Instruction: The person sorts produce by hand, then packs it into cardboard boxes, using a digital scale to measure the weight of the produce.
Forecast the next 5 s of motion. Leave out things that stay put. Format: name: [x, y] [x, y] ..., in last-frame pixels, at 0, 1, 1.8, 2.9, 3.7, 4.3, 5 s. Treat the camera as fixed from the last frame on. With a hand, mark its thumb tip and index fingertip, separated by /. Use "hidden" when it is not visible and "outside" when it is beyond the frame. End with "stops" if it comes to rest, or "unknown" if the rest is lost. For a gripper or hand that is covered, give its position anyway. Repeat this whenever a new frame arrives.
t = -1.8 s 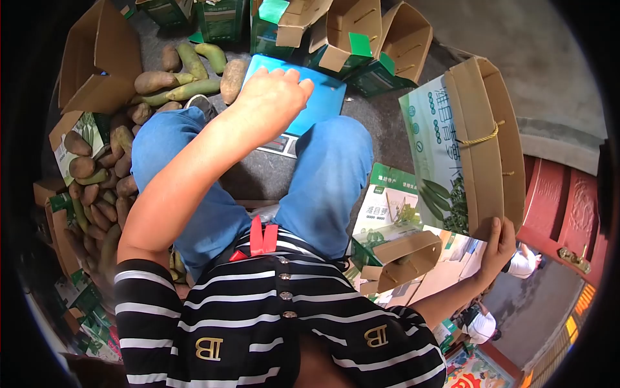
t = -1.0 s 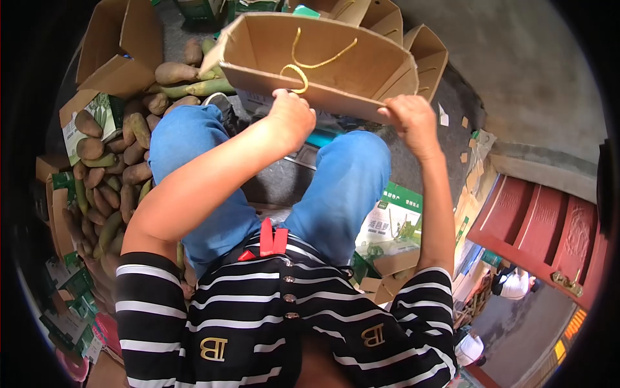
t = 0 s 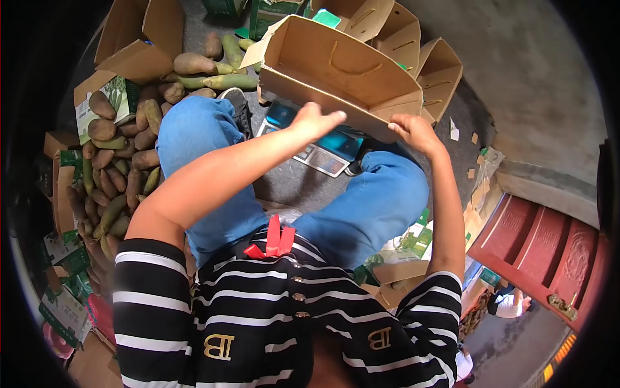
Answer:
green printed cardboard box with yellow handles: [339, 82] [335, 88] [315, 84] [333, 80] [335, 84] [335, 86] [319, 82]
green radish: hidden hidden [149, 210] [138, 165] hidden hidden hidden
brown dirt-covered radish: hidden hidden [188, 239] [188, 239] [188, 239] [190, 237] [183, 190]
left hand: [344, 117]/[324, 109] [264, 40]/[268, 37] [151, 215]/[144, 212] [149, 170]/[137, 160] unknown
right hand: [391, 125]/[393, 122] [376, 98]/[379, 100] [374, 85]/[383, 83] [392, 97]/[391, 86] unknown

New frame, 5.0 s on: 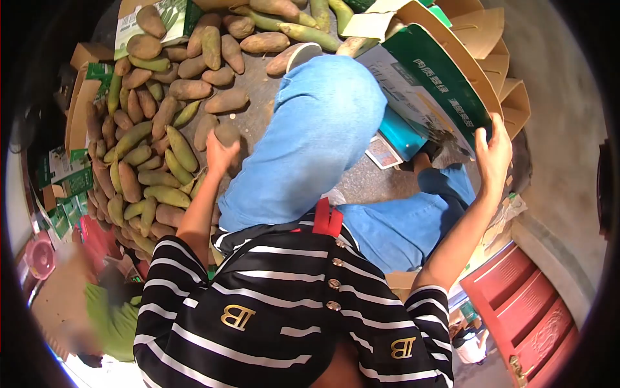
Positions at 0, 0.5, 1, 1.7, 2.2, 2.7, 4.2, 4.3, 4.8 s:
green printed cardboard box with yellow handles: [431, 82] [436, 81] [440, 87] [441, 80] [438, 80] [435, 82] [441, 89] [443, 89] [466, 110]
small green radish: hidden hidden hidden [197, 190] [196, 164] outside hidden hidden hidden
green and brown radish: hidden hidden hidden [215, 209] [215, 209] hidden [206, 137] [211, 126] hidden
left hand: [237, 143]/[213, 126] outside [374, 9]/outside [179, 208]/[179, 188] [200, 169]/[192, 152] outside [205, 156]/[195, 139] [217, 135]/[203, 122] [499, 47]/[501, 22]

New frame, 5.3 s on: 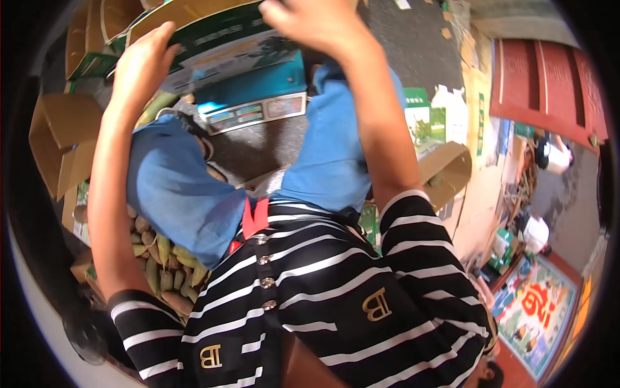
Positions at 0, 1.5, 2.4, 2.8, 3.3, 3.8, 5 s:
green printed cardboard box with yellow handles: [228, 44] hidden [185, 57] [186, 51] [191, 42] [183, 42] [188, 35]
long green radish: hidden hidden [188, 250] [99, 184] [208, 19] stops

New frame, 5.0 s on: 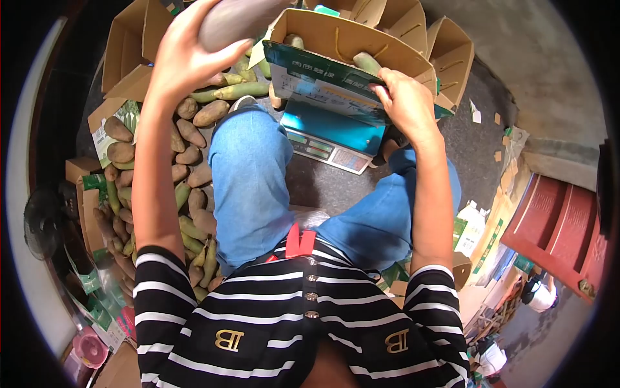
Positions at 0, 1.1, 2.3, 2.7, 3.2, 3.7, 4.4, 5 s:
green printed cardboard box with yellow handles: [349, 68] [338, 86] [347, 80] [345, 80] [342, 84] [343, 87] [335, 76] [335, 76]
thick brown radish: [240, 19] hidden [341, 54] stops
left hand: [243, 42]/outside [309, 75]/[307, 42] [304, 79]/[299, 50] [300, 77]/[295, 47] [289, 78]/[287, 45] [289, 84]/[284, 55] [289, 88]/[280, 65] [309, 95]/[303, 76]
right hand: [375, 86]/[386, 81] [364, 89]/[377, 72] [371, 90]/[382, 79] [370, 90]/[383, 79] [389, 79]/[400, 72] [390, 76]/[397, 67] [406, 64]/[406, 60] [364, 70]/[369, 64]

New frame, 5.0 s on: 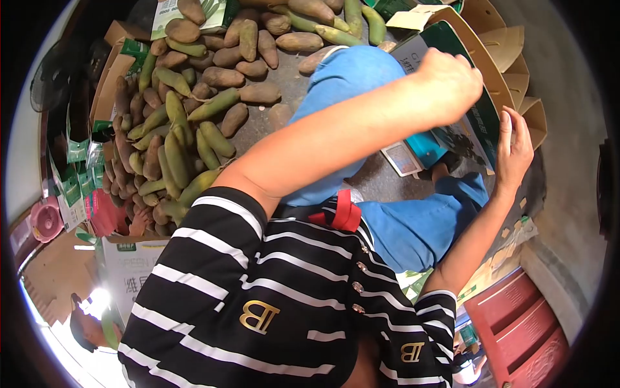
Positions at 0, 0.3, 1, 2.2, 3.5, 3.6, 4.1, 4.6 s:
green printed cardboard box with yellow handles: [463, 87] [463, 87] [463, 87] [474, 114] [464, 95] [461, 93] [470, 102] [493, 184]
green printed cardboard box with white flaps: hidden hidden hidden [459, 273] [522, 182] [524, 182] [509, 204] [509, 204]
left hand: [460, 97]/[463, 79] [462, 117]/[472, 99] [458, 83]/[457, 62] [444, 66]/[445, 43] [440, 26]/[419, 21] [433, 25]/[415, 20] [425, 19]/[410, 11] [484, 96]/[483, 90]
right hand: [506, 114]/[508, 110] [508, 114]/[509, 110] [512, 196]/[506, 194] [458, 222]/[466, 220] [501, 197]/[505, 195] [504, 196]/[511, 193] [493, 170]/[491, 169] [485, 239]/[482, 239]

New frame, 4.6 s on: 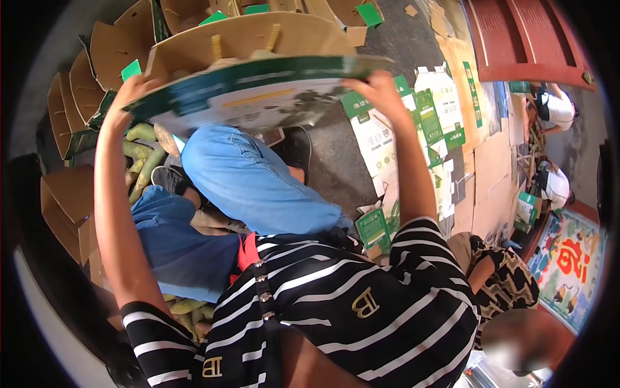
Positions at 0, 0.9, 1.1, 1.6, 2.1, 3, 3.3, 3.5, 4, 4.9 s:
green printed cardboard box with yellow handles: [254, 78] [424, 141] [424, 141] [424, 141] [424, 141] [424, 141] [424, 141] [424, 141] [424, 141] hidden
green printed cardboard box with white flaps: [347, 15] [347, 15] [347, 15] outside [341, 55] [151, 87] [161, 111] [147, 128] [139, 134] [160, 119]
tapered green radish: [144, 323] [144, 323] [144, 323] [144, 323] [144, 323] [144, 323] [144, 323] [144, 323] [144, 323] [203, 251]
left hand: [156, 91]/[154, 90] [361, 141]/[353, 138] [247, 126]/[247, 121] [153, 149]/[145, 140] [156, 157]/[144, 146] [174, 184]/[163, 177] [167, 187]/[164, 178] [166, 187]/[164, 178] [162, 195]/[159, 183] [188, 262]/[181, 256]
right hand: [345, 84]/[350, 84] [485, 152]/[488, 152] [472, 91]/[474, 83] [327, 30]/[339, 22] [332, 91]/[338, 86] [225, 91]/[219, 78] [205, 119]/[204, 105] [205, 123]/[197, 106] [183, 129]/[190, 119] [179, 139]/[181, 124]

